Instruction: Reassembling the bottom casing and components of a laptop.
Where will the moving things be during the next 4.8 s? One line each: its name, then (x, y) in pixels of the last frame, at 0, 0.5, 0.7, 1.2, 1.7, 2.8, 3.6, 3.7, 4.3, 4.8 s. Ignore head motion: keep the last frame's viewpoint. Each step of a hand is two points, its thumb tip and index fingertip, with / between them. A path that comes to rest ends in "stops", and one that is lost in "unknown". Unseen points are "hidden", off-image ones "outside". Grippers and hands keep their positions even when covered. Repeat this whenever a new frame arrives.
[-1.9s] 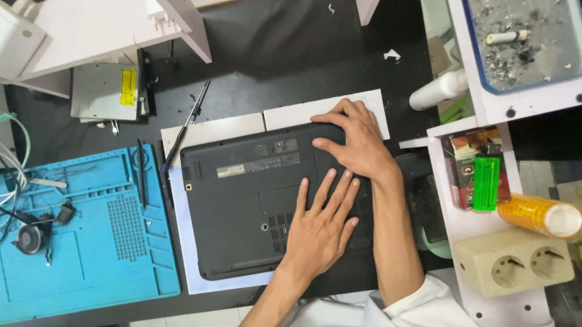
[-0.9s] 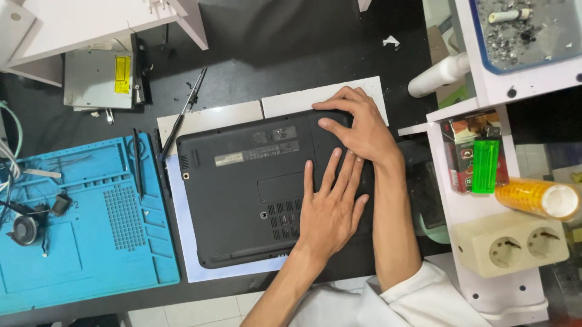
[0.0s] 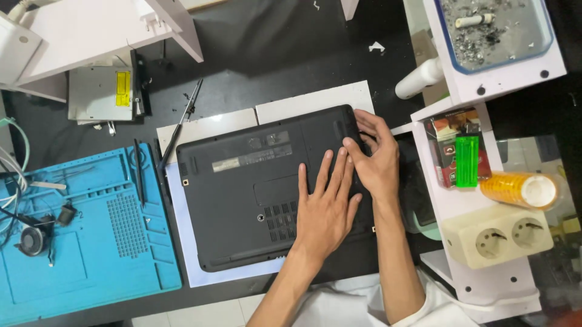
black-handled screwdriver: (179, 126) (179, 126) (179, 126) (179, 126) (179, 126) (179, 126) (179, 126) (179, 126) (176, 131) (173, 139)
left hand: (358, 195)/(348, 157) (337, 140)/(331, 128) (340, 129)/(326, 102) (341, 127)/(329, 100) (338, 115)/(328, 103) (339, 165)/(329, 128) (303, 195)/(288, 161) (294, 192)/(283, 162) (172, 155)/(164, 152) (163, 160)/(158, 158)
right hand: (346, 140)/(358, 111) (352, 162)/(364, 135) (350, 161)/(363, 148) (347, 157)/(365, 151) (345, 153)/(365, 150) (348, 163)/(356, 141) (308, 189)/(310, 153) (307, 186)/(309, 149) stops

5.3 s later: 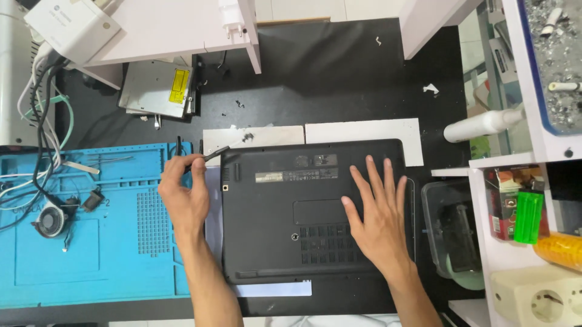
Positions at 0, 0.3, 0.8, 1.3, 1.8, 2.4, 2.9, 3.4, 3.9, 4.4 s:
black-handled screwdriver: (219, 152) (276, 188) (292, 189) stops
left hand: (200, 158)/(200, 159) (246, 184)/(245, 185) (267, 185)/(266, 186) (268, 185)/(267, 186) (268, 185)/(268, 185) (269, 186)/(264, 199) (270, 188)/(266, 200) (271, 190)/(270, 189) (271, 192)/(271, 190) (267, 188)/(268, 191)
right hand: (345, 198)/(355, 166) (322, 204)/(325, 172) (323, 197)/(325, 189) (326, 196)/(328, 192) (330, 192)/(329, 188) (328, 193)/(331, 186) (331, 194)/(330, 188) (331, 195)/(330, 189) (329, 197)/(322, 191) (325, 202)/(325, 190)

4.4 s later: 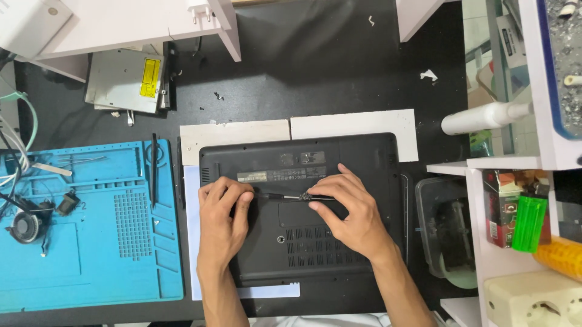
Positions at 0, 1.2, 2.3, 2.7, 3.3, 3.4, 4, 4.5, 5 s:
black-handled screwdriver: (279, 196) (281, 198) (263, 186) (268, 191) (271, 194) (270, 195) (244, 250) (252, 256) (266, 251)
left hand: (250, 192)/(251, 193) (252, 193)/(252, 196) (226, 189)/(229, 191) (229, 191)/(231, 193) (235, 194)/(233, 199) (237, 196)/(234, 197) (228, 263)/(220, 254) (254, 269)/(238, 260) (268, 288)/(255, 275)
right hand: (313, 204)/(313, 191) (313, 203)/(314, 198) (344, 179)/(341, 178) (341, 180)/(339, 177) (343, 179)/(341, 176) (343, 180)/(341, 178) (297, 230)/(292, 221) (288, 233)/(287, 223) (285, 230)/(282, 224)

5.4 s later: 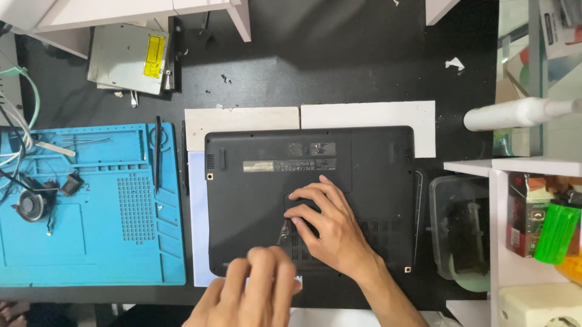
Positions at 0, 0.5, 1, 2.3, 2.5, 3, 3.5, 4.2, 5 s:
black-handled screwdriver: (280, 242) (278, 239) (286, 236) (280, 233) (283, 248) (252, 237) (261, 209) (267, 208) (269, 214)
left hand: (267, 270)/(265, 268) (283, 276)/(267, 266) (288, 266)/(266, 260) (287, 266)/(264, 258) (285, 275)/(275, 258) (233, 262)/(232, 244) (244, 210)/(243, 206) (254, 211)/(249, 205) (255, 216)/(251, 212)
right hand: (296, 220)/(292, 216) (298, 218)/(294, 212) (298, 218)/(293, 211) (298, 218)/(294, 211) (298, 218)/(294, 212) (291, 227)/(289, 210) (303, 211)/(303, 205) (301, 212)/(305, 205) (303, 212)/(302, 209)

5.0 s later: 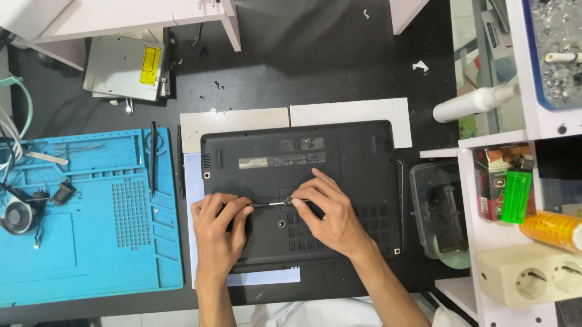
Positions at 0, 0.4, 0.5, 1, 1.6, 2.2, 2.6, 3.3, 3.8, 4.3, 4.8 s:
black-handled screwdriver: (265, 204) (266, 204) (271, 209) (278, 217) (290, 224) (335, 210) (352, 207) hidden hidden hidden hidden
left hand: (251, 207)/(248, 203) (249, 209)/(248, 206) (252, 213)/(251, 209) (260, 221)/(259, 216) (275, 234)/(276, 219) (317, 243)/(313, 219) (335, 235)/(323, 226) (341, 234)/(339, 221) (341, 238)/(338, 229) (345, 237)/(345, 227) (336, 228)/(338, 222)
right hand: (296, 201)/(295, 198) (335, 187)/(332, 184) (343, 195)/(340, 190) (349, 206)/(346, 204) (342, 211)/(346, 190) (339, 208)/(339, 194) (341, 209)/(341, 194) (344, 210)/(340, 195) (346, 212)/(344, 197) (346, 212)/(345, 193) (346, 211)/(342, 198)

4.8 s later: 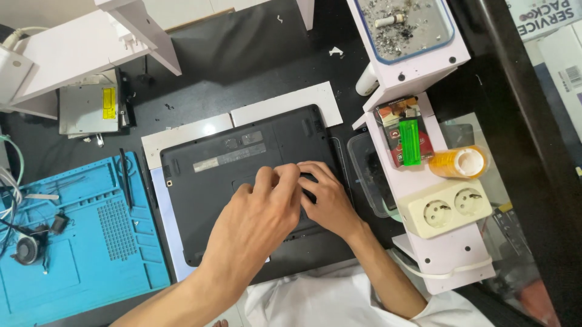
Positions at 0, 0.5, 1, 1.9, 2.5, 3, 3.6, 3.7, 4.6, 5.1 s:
black laptop: (251, 184) (251, 184) (251, 184) (251, 184) (251, 184) (251, 184) (248, 187) (247, 189) (245, 150) (245, 155)
black-handled screwdriver: hidden hidden hidden (233, 202) (257, 193) (264, 196) (178, 193) (166, 193) (157, 146) (212, 158)
left hand: (265, 201)/(265, 196) (262, 197)/(262, 188) (267, 195)/(268, 185) (219, 207)/(214, 210) (241, 203)/(239, 206) (251, 203)/(250, 207) (164, 218)/(165, 206) (159, 218)/(166, 206) (151, 171)/(166, 175) (189, 171)/(192, 170)
right hand: (298, 192)/(291, 181) (296, 192)/(293, 181) (295, 193)/(294, 184) (294, 197)/(293, 182) (290, 189)/(290, 186) (290, 182)/(288, 176) (315, 180)/(331, 143) (315, 181)/(331, 143) (329, 149)/(328, 110) (326, 141)/(331, 118)

